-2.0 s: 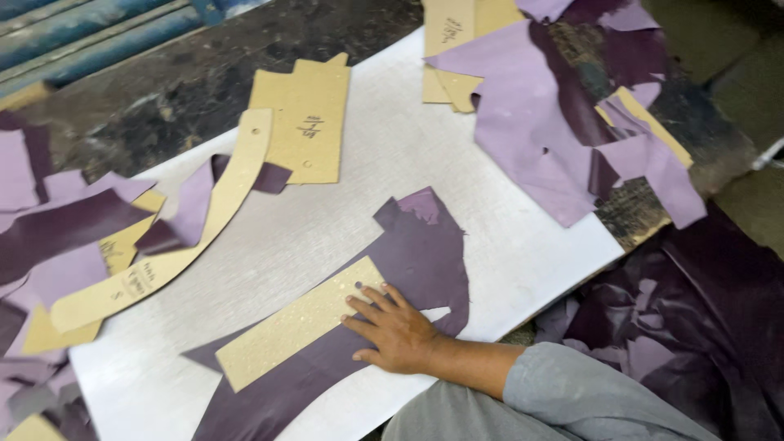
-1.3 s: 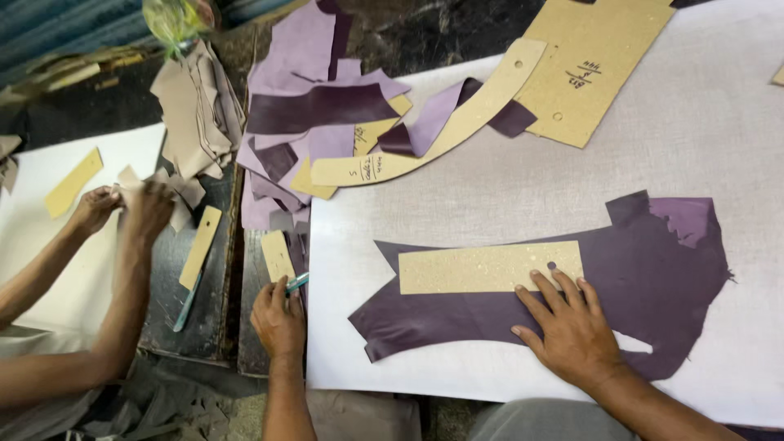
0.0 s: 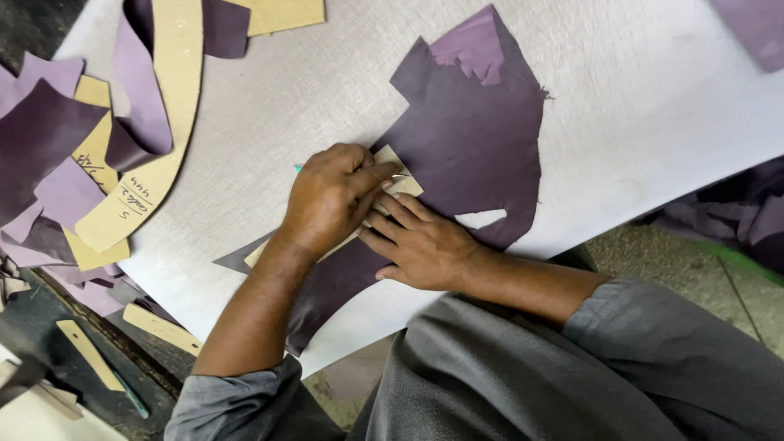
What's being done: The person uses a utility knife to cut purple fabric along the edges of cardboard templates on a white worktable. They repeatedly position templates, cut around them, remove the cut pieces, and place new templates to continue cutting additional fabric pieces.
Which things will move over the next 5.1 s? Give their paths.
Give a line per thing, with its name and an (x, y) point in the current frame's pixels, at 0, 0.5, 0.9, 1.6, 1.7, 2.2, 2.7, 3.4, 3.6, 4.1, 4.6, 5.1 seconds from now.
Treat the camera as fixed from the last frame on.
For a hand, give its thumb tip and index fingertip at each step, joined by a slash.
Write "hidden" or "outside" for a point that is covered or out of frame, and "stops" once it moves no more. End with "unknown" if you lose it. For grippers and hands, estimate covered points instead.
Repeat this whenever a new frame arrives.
teal utility knife: (300, 169) (338, 130) (288, 71) (255, 238) (205, 281) (282, 273) (365, 264) (252, 317) (204, 366) (260, 269) (240, 321) (219, 372)
rectangular cardboard template with a hole: (361, 214) (336, 243) (335, 218) (345, 205) (340, 208) (331, 218) (329, 225) (339, 212) (333, 217) (334, 217) (342, 208) (340, 204)
long irregular purple fabric piece: (459, 159) (459, 159) (459, 159) (459, 159) (459, 159) (459, 159) (459, 159) (459, 159) (459, 159) (459, 159) (459, 159) (442, 179)
left hand: (385, 183)/(392, 169) (401, 187)/(408, 183) (356, 136)/(372, 129) (310, 208)/(312, 202) (263, 242)/(266, 237) (297, 279)/(290, 276) (416, 216)/(417, 187) (301, 283)/(302, 264) (249, 325)/(247, 306) (266, 279)/(252, 266) (281, 274)/(266, 261) (274, 338)/(275, 329)
right hand: (377, 279)/(359, 226) (378, 280)/(363, 230) (380, 282)/(362, 228) (382, 276)/(363, 224) (382, 275)/(363, 222) (354, 197)/(363, 177) (359, 181)/(320, 191) (364, 176)/(332, 184) (368, 180)/(324, 188) (309, 266)/(274, 262) (312, 264)/(275, 262) (334, 243)/(295, 224)

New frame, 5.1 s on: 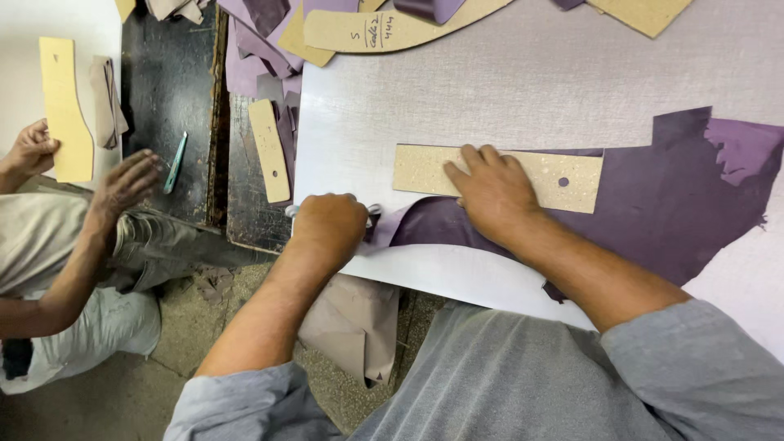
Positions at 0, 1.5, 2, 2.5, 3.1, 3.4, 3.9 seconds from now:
teal utility knife: (294, 211) hidden (422, 259) (364, 233) (353, 224) (348, 211) (355, 243)
rectangular cardboard template with a hole: (502, 175) outside hidden hidden hidden hidden hidden
long irregular purple fabric piece: (631, 220) (636, 229) (645, 240) (633, 240) (597, 245) (592, 237) (599, 242)
left hand: (354, 224)/(356, 219) (553, 167)/(551, 148) (419, 247)/(421, 228) (367, 228)/(361, 210) (359, 220)/(357, 207) (355, 209)/(348, 204) (368, 239)/(349, 212)
right hand: (468, 198)/(453, 160) outside (755, 297)/outside (510, 293)/(540, 231) (411, 261)/(418, 201) (423, 272)/(441, 210) (446, 275)/(457, 216)

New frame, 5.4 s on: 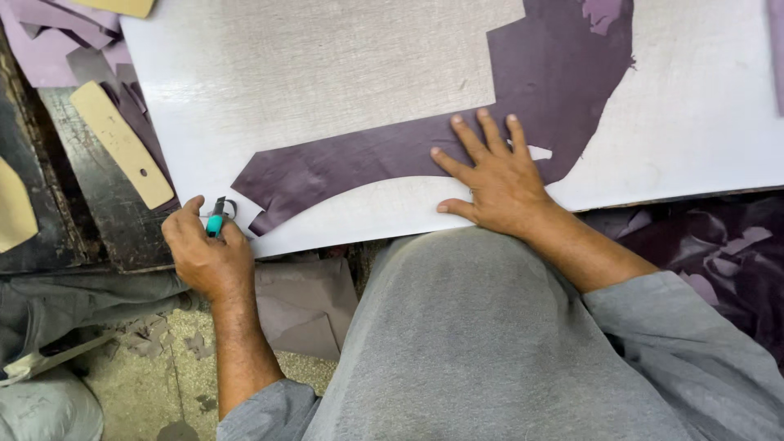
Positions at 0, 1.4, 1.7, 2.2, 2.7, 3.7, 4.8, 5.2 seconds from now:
teal utility knife: (216, 222) (259, 167) (350, 171) (380, 168) (518, 155) (529, 79) (502, 73) (493, 71)
thin curled purple fabric scrap: (220, 208) (205, 205) (231, 209) stops
left hand: (219, 222)/(200, 204) (255, 174)/(250, 159) (349, 178)/(345, 161) (387, 164)/(378, 153) (520, 150)/(512, 110) (523, 88)/(525, 73) (585, 91)/(593, 74) (472, 92)/(491, 72)
right hand: (442, 205)/(440, 152) (516, 180)/(548, 125) (544, 170)/(572, 113) (576, 31)/outside (578, 10)/outside (581, 131)/(607, 83) (592, 116)/(610, 36) (590, 110)/(611, 35)

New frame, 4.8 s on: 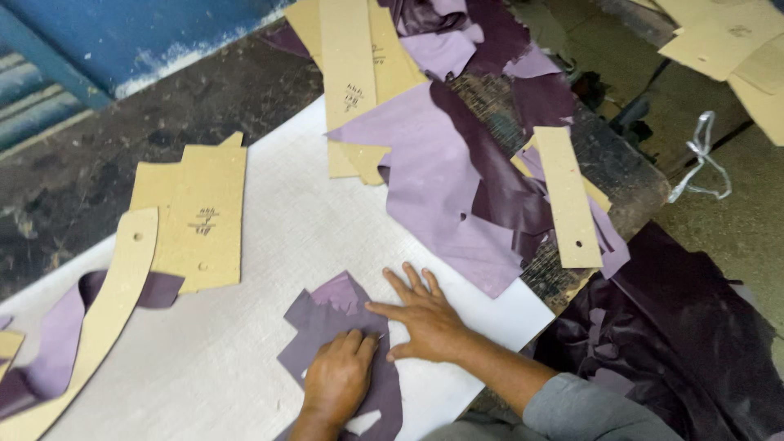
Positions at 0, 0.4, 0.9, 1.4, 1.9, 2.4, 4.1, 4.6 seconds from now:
teal utility knife: (304, 382) (294, 384) outside outside outside outside outside outside
long irregular purple fabric piece: (331, 331) (331, 331) (331, 350) (336, 375) (323, 405) (319, 355) (325, 320) outside
purple fabric offcut with a slit: hidden hidden hidden hidden hidden (330, 431) outside hidden
left hand: (374, 353)/(372, 339) (294, 404)/(301, 377) (292, 434)/(283, 425) outside outside outside outside outside
right hand: (395, 362)/(368, 307) (391, 357)/(370, 304) (344, 411)/(326, 382) outside/(278, 429) outside (325, 346)/(329, 334) (333, 336)/(327, 336) outside

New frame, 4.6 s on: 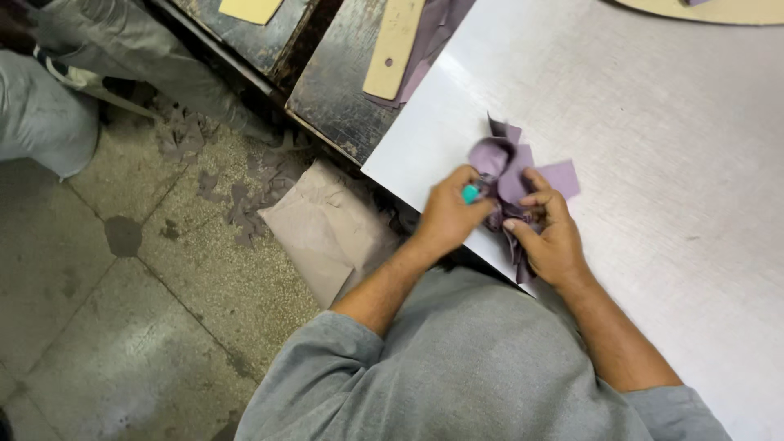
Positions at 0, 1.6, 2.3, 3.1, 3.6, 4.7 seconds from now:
teal utility knife: (470, 194) hidden hidden (431, 31) stops
right hand: (507, 216)/(524, 194) outside outside outside outside outside

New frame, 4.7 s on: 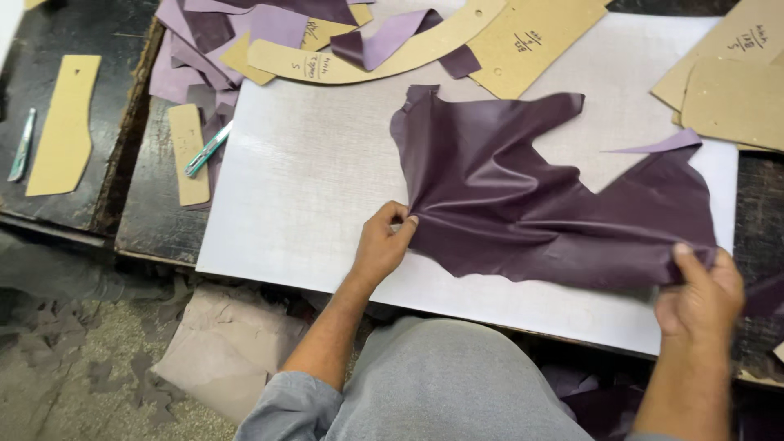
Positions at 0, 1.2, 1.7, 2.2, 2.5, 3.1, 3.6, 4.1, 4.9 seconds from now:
large purple fabric piece with a small hole: (539, 202) (406, 223) (508, 112) (493, 170) (492, 172) (486, 200) (492, 185) (485, 184) (463, 190)
right hand: (680, 238)/(690, 227) (453, 198)/(437, 197) (717, 130)/(701, 107) (556, 269)/(573, 261) (568, 257)/(613, 227) (530, 245)/(578, 207) (404, 219)/(387, 174) (395, 195)/(403, 145) (345, 289)/(334, 233)

